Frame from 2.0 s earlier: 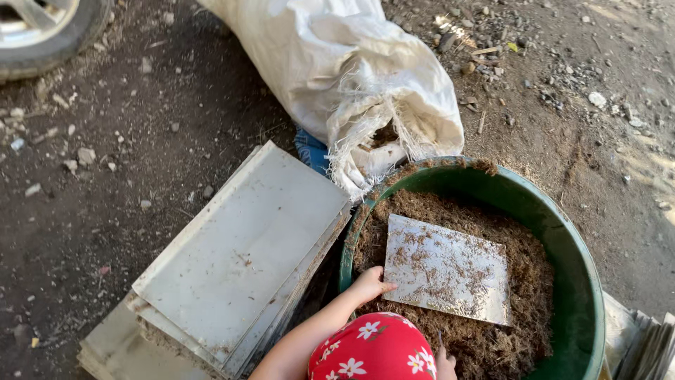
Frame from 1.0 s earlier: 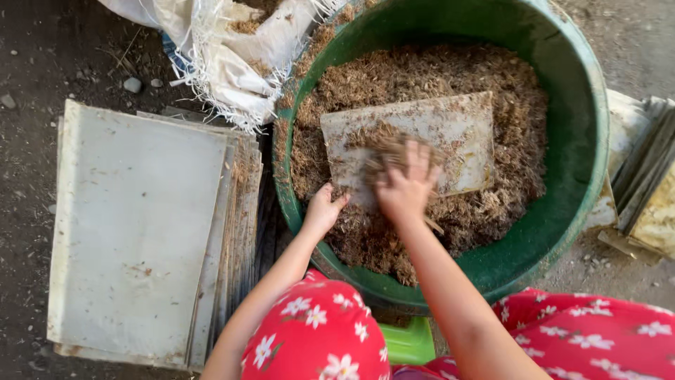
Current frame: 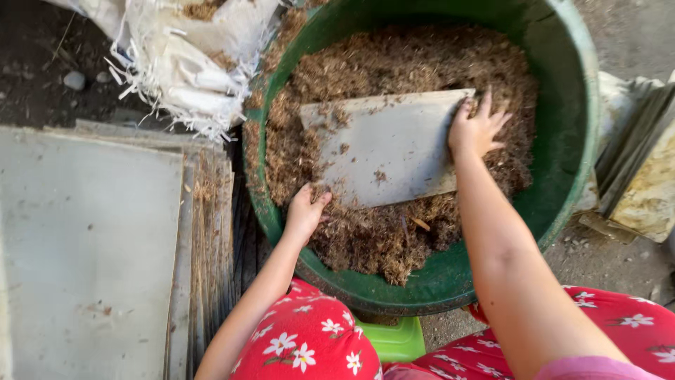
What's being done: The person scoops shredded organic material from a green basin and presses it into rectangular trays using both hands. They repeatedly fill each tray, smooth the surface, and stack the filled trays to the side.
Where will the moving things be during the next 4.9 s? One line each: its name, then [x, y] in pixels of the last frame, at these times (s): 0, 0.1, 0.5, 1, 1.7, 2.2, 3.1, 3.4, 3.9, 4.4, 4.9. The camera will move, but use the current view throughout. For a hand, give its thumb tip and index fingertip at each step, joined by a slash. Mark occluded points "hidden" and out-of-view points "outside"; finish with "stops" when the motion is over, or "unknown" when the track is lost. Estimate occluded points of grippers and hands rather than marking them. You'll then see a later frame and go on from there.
translucent rectangular tray sheet: [388, 148] [386, 147] [379, 145] [386, 147] [400, 131] [404, 132] [412, 140] [396, 137] [389, 132] [392, 131] [398, 135]
shredded brown organic material: [485, 121] [479, 117] [386, 109] [477, 182] [394, 218] [360, 188] [313, 152] [413, 176] [368, 233] [375, 232] [363, 142]
left hand: [327, 197]/[320, 187] [331, 193]/[313, 179] [323, 193]/[307, 181] [319, 189]/[305, 175] [332, 177]/[326, 163] [340, 188]/[336, 171] [323, 200]/[324, 187] [323, 196]/[315, 182] [319, 173]/[301, 170] [318, 173]/[318, 167] [319, 190]/[312, 171]
right hand: [466, 100]/[490, 87] [465, 100]/[489, 92] [381, 105]/[389, 69] [459, 165]/[486, 147] [366, 234]/[381, 214] [361, 200]/[371, 162] [306, 165]/[300, 146] [392, 169]/[396, 144] [353, 221]/[357, 201] [365, 243]/[361, 217] [310, 172]/[318, 136]

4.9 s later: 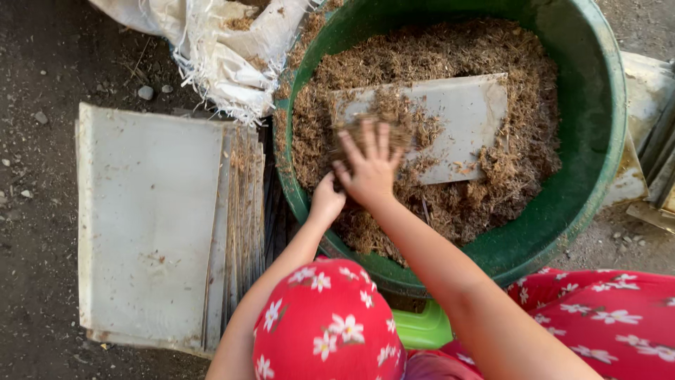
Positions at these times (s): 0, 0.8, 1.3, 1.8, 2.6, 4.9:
translucent rectangular tray sheet: [422, 131] [415, 133] [408, 136] [416, 143] [434, 130] outside
shredded brown organic material: [382, 127] [348, 153] [471, 139] [498, 154] [375, 107] [341, 137]
left hand: [347, 187]/[341, 168] [338, 195]/[336, 181] [343, 199]/[338, 184] [340, 203]/[333, 181] [363, 183]/[351, 176] outside
right hand: [337, 164]/[343, 130] [328, 169]/[327, 143] [448, 127]/[470, 112] [481, 161]/[507, 137] [362, 117]/[375, 86] [405, 179]/[411, 163]

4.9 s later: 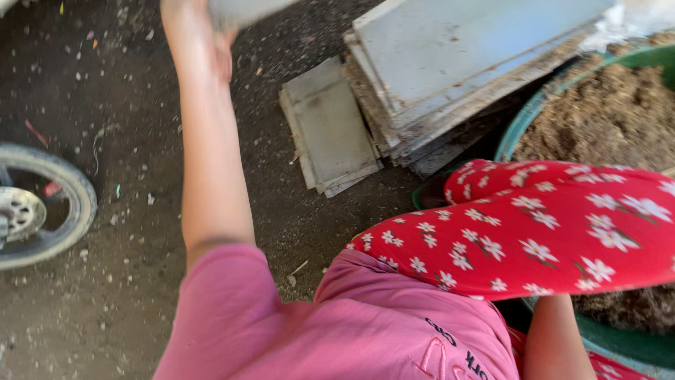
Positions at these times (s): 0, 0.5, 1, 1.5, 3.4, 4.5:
translucent rectangular tray sheet: [251, 8] [296, 115] [325, 117] [341, 134] stops
brown-stained rectangular tray sheet: hidden hidden hidden outside outside [669, 195]
shredded brown organic material: [606, 121] [606, 121] [606, 121] [606, 121] [606, 121] [583, 258]
left hand: [188, 11]/outside [303, 162]/[299, 170] [351, 148]/[349, 146] outside [546, 167]/[567, 145] [542, 168]/[563, 147]
right hand: [556, 220]/[568, 218] [566, 233]/[581, 232] [565, 257]/[579, 255] [629, 294]/[650, 294] outside [494, 274]/[538, 288]

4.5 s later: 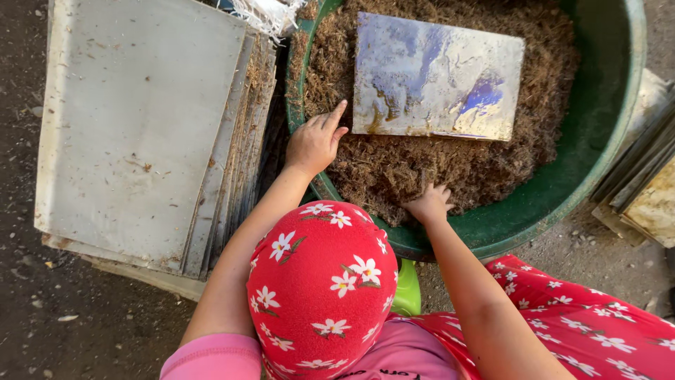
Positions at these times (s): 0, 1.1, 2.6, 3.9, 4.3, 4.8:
brown-stained rectangular tray sheet: [437, 78] [430, 86] [429, 90] [430, 93] [440, 93] [451, 86]
shredded brown organic material: [427, 177] [381, 100] [346, 74] [383, 172] [394, 170] [367, 98]
left hand: [346, 128]/[343, 99] [341, 139]/[336, 124] [330, 149]/[319, 137] [348, 131]/[337, 124] [358, 127]/[346, 120] [372, 131]/[370, 112]
right hand: [399, 206]/[433, 185] [344, 130]/[352, 102] [314, 108]/[319, 67] [346, 197]/[373, 165] [381, 185]/[394, 161] [363, 139]/[362, 110]

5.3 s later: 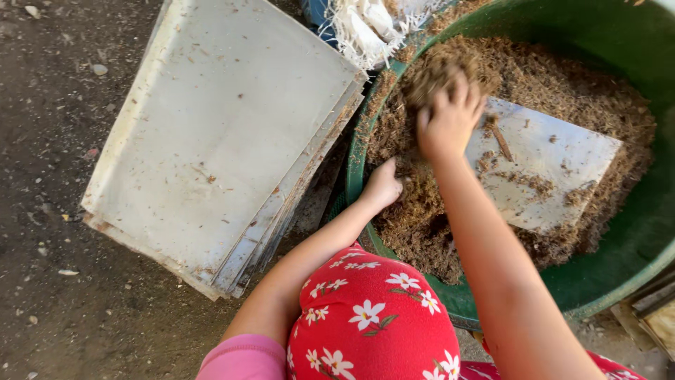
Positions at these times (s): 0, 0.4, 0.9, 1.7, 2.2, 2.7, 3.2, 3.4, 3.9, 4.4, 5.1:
brown-stained rectangular tray sheet: [527, 164] [503, 156] [510, 156] [488, 150] [479, 139] [472, 142] [483, 139] [483, 137] [474, 142] [477, 146] [472, 142]
shredded brown organic material: [441, 79] [561, 178] [481, 76] [572, 224] [482, 237] [454, 233] [429, 225] [465, 201] [474, 156] [415, 121] [449, 110]
left hand: [396, 183]/[398, 158] [396, 185]/[392, 181] [391, 182]/[388, 174] [376, 178]/[373, 175] [367, 167]/[358, 163] [362, 167]/[354, 163] [376, 162]/[370, 155] [375, 165]/[369, 158] [365, 173]/[370, 163] [365, 170]/[369, 163] [361, 175]/[364, 165]
right hand: [423, 111]/[432, 96] [528, 174]/[561, 162] [452, 92]/[473, 63] [568, 218]/[619, 223] [461, 234]/[495, 244] [437, 240]/[465, 234] [426, 240]/[429, 221] [452, 217]/[460, 192] [448, 159]/[458, 150] [380, 123]/[399, 106] [449, 104]/[463, 82]

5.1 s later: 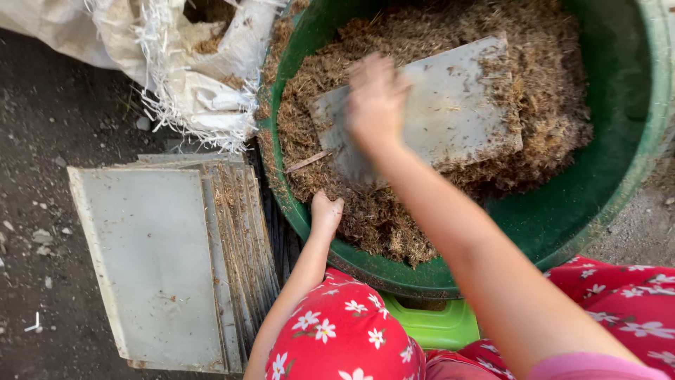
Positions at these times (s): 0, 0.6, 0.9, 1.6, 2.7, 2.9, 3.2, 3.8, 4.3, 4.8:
brown-stained rectangular tray sheet: [419, 109] [403, 106] [392, 71] [406, 112] [404, 110] [407, 107] [413, 109] [424, 110] [412, 100] [424, 99]
shredded brown organic material: [367, 106] [558, 132] [505, 163] [475, 171] [400, 151] [381, 141] [368, 147] [519, 112] [395, 137] [423, 76]
left hand: [343, 198]/[341, 188] [333, 156]/[308, 144] [319, 103]/[307, 89] [305, 132]/[328, 122] [344, 176]/[341, 162] [349, 179]/[345, 166] [346, 185]/[343, 179] [357, 190]/[356, 177] [346, 160]/[349, 143] [363, 171]/[363, 161]
right hand: [361, 102]/[362, 76] [508, 141]/[533, 112] [455, 183]/[490, 144] [432, 206]/[460, 175] [385, 175]/[419, 137] [357, 186]/[377, 150] [337, 185]/[326, 167] [490, 108]/[507, 85] [379, 171]/[383, 136] [399, 68]/[421, 29]

